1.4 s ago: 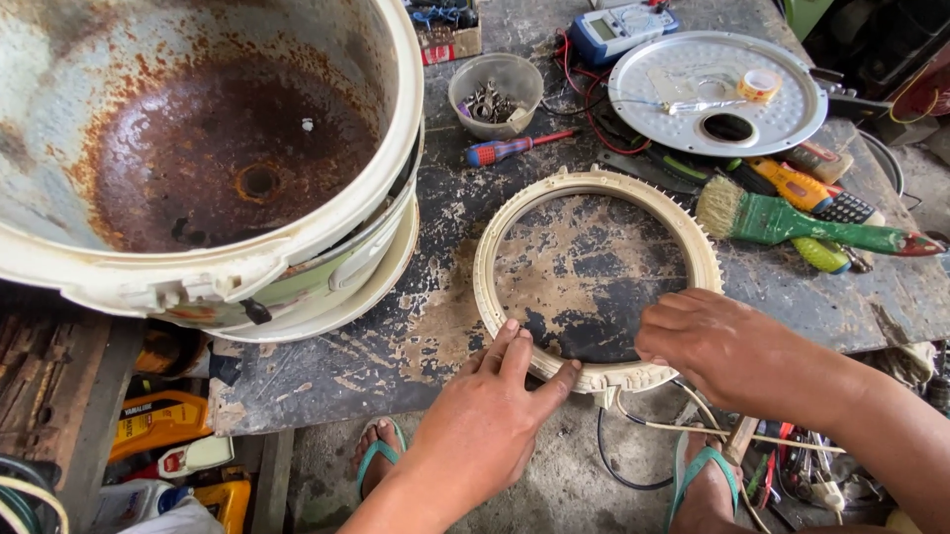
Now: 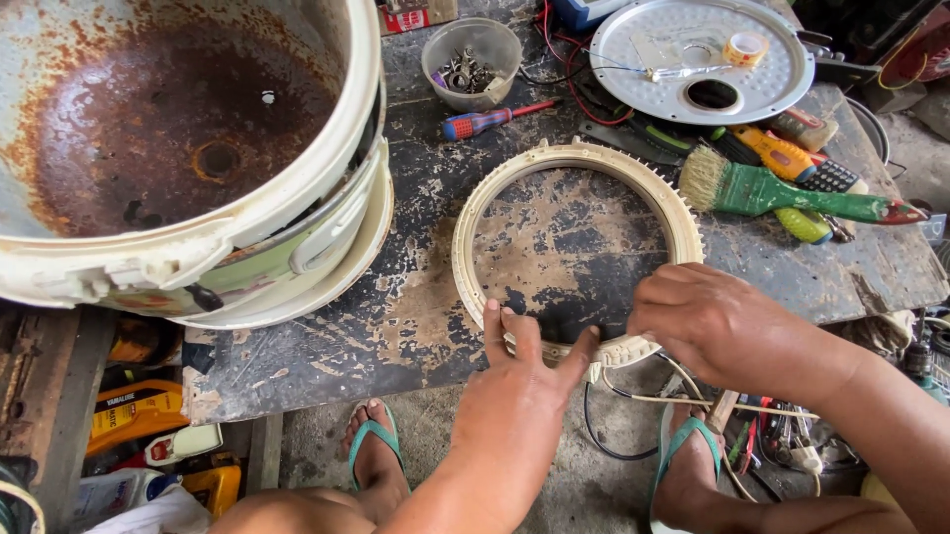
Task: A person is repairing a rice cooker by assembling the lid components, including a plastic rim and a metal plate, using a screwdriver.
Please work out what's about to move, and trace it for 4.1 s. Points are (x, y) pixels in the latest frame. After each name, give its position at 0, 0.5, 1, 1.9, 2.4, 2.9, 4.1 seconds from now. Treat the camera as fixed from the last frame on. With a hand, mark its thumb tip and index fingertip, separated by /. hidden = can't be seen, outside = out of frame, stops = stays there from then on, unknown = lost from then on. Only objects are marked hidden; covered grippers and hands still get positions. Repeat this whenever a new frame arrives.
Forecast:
left hand: (508, 399)/(595, 330) (522, 387)/(543, 319) (584, 383)/(615, 338) (594, 371)/(617, 343) (589, 372)/(616, 342) (591, 373)/(617, 344) (631, 370)/(638, 347)
right hand: (640, 331)/(637, 338) (656, 337)/(659, 347) (662, 321)/(630, 335) (692, 302)/(657, 315) (693, 293)/(670, 296) (697, 284)/(676, 295) (711, 281)/(668, 294)

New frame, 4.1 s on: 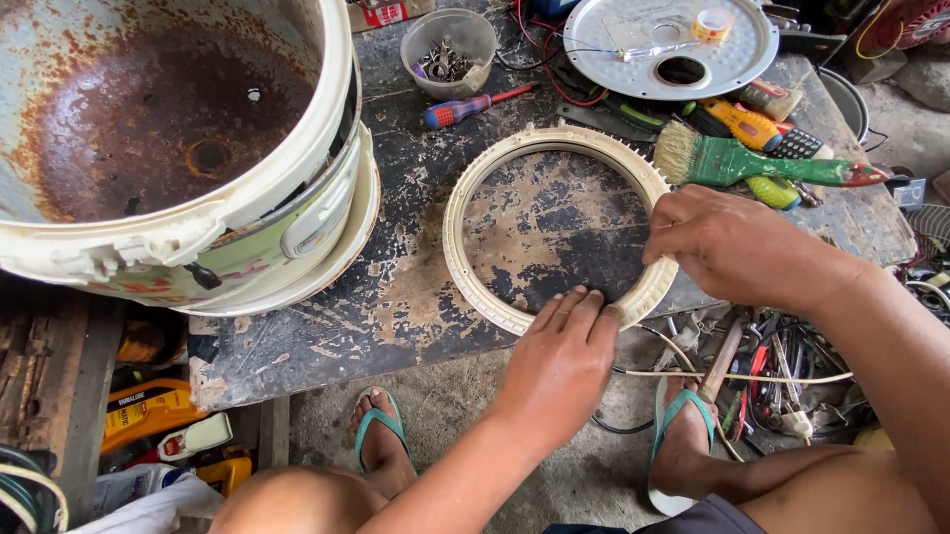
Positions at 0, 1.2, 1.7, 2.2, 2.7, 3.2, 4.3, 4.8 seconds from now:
left hand: (609, 335)/(616, 314) (621, 320)/(633, 300) (625, 320)/(634, 301) (624, 320)/(634, 303) (622, 321)/(633, 308) (624, 326)/(628, 310) (605, 336)/(640, 291) (604, 340)/(643, 286)
right hand: (684, 249)/(645, 264) (663, 247)/(653, 255) (678, 240)/(650, 253) (692, 242)/(667, 258) (681, 247)/(652, 249) (653, 245)/(673, 245) (651, 237)/(671, 239) (646, 250)/(664, 238)

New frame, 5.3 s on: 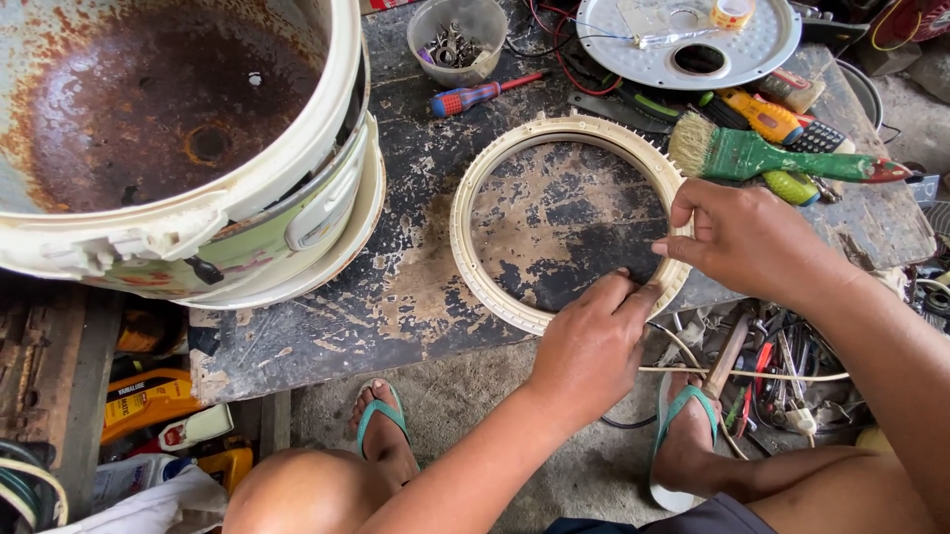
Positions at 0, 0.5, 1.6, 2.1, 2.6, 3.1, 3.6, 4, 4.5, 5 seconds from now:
left hand: (635, 341)/(658, 284) (517, 319)/(499, 269) (516, 315)/(488, 257) (543, 309)/(514, 256) (623, 322)/(654, 294) (630, 322)/(656, 295) (627, 323)/(656, 299) stops
right hand: (656, 251)/(681, 229) (659, 253)/(671, 242) (708, 252)/(676, 225) (678, 214)/(677, 217) (681, 207)/(686, 219) (679, 202)/(684, 211) (674, 189)/(683, 199) (675, 191)/(681, 196) (667, 191)/(678, 177) (665, 189)/(684, 202)

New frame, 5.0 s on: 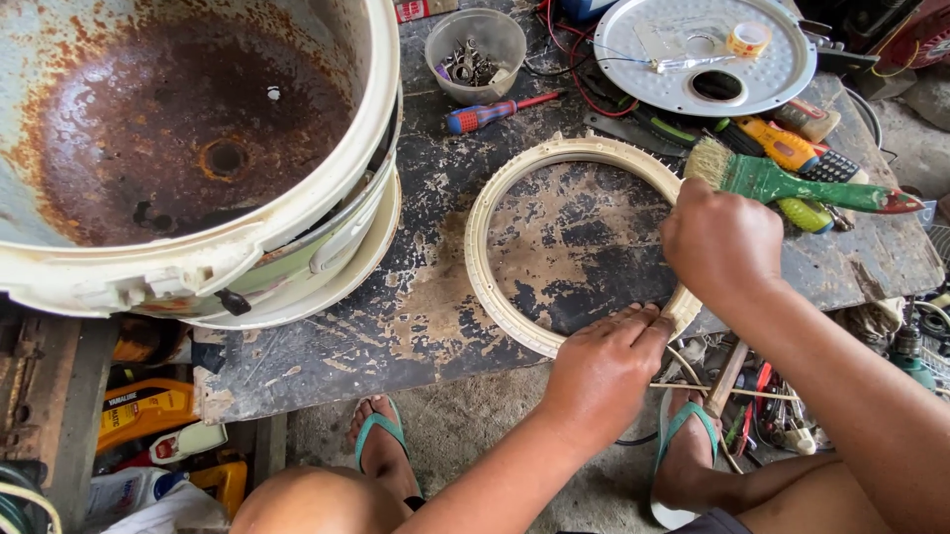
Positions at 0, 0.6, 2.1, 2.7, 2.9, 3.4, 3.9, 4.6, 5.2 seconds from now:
cream plastic lid rim: (583, 249) (592, 248) (619, 250) (668, 356) stops
round dimpled metal lid plate: (705, 52) (705, 52) (705, 52) (706, 43) (711, 39) outside (745, 35) (642, 153) (582, 155)
small yellow tape roll: (748, 40) (748, 40) (748, 40) (748, 40) (748, 40) outside (733, 29) (615, 229) (621, 240)
left hand: (637, 350)/(669, 324) (637, 344)/(670, 324) (640, 353)/(651, 306) (589, 367)/(593, 326) (590, 376)/(595, 332) (587, 400)/(593, 347) (557, 367)/(545, 317) (533, 302)/(512, 253) (517, 214)/(509, 198)
right hand: (678, 212)/(696, 225) (675, 214)/(699, 218) (790, 126)/(789, 119) (790, 97)/(832, 64) (794, 97)/(848, 60) (826, 55)/(895, 16) (886, 65)/(910, 54) (782, 138)/(843, 81) (587, 262)/(595, 217)

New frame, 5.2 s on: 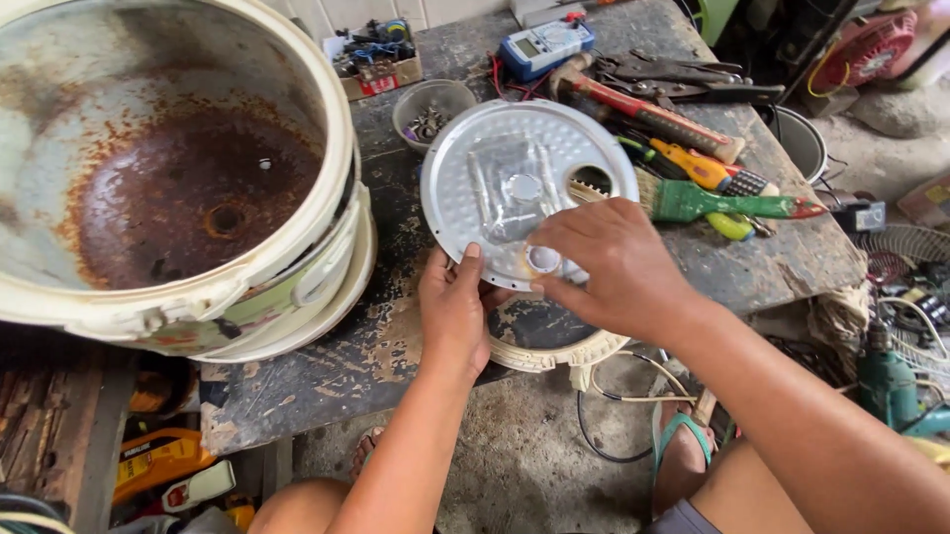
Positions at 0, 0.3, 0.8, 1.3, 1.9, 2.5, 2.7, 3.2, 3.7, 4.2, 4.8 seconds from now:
round dimpled metal lid plate: (528, 193) (531, 199) (561, 208) (514, 207) (518, 197) (523, 183) (533, 202) (515, 184) (568, 203) (536, 255) (544, 253)
small yellow tape roll: (543, 260) (555, 268) (590, 269) (859, 216) (800, 236) stops
left hand: (474, 246)/(469, 234) (490, 253)/(471, 231) (544, 293)/(511, 245) (510, 299)/(477, 257) (517, 313)/(485, 279) (517, 305)/(492, 273) (491, 297)/(474, 264) (468, 288)/(441, 247) (471, 278)/(467, 263) (467, 292)/(470, 267) (478, 313)/(448, 264)
right hand: (532, 281)/(534, 243) (553, 295)/(546, 266) (583, 310)/(588, 269) (834, 230)/(887, 192) unknown

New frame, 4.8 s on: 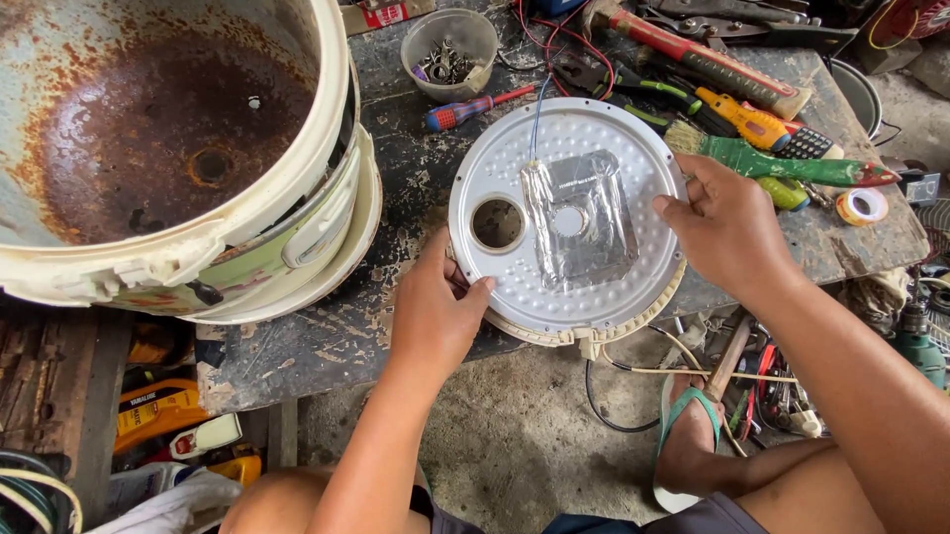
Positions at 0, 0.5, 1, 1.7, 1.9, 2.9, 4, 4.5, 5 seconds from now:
round dimpled metal lid plate: (567, 217) (565, 224) (563, 232) (568, 234) (568, 236) (567, 234) (520, 246) (522, 261) (519, 266)
left hand: (491, 281)/(459, 225) (499, 287)/(442, 224) (503, 302)/(489, 251) (566, 366)/(578, 327) (565, 373)/(579, 330) (542, 378)/(547, 334) (535, 341)/(534, 342) (531, 349)/(525, 368) (528, 352)/(518, 375)
right hand: (660, 203)/(683, 157) (654, 210)/(670, 164) (657, 216)/(666, 176) (730, 174)/(729, 148) (822, 150)/(827, 132) (796, 240)/(785, 233) (664, 221)/(636, 205) (689, 168)/(680, 151) (504, 108)/(504, 95)

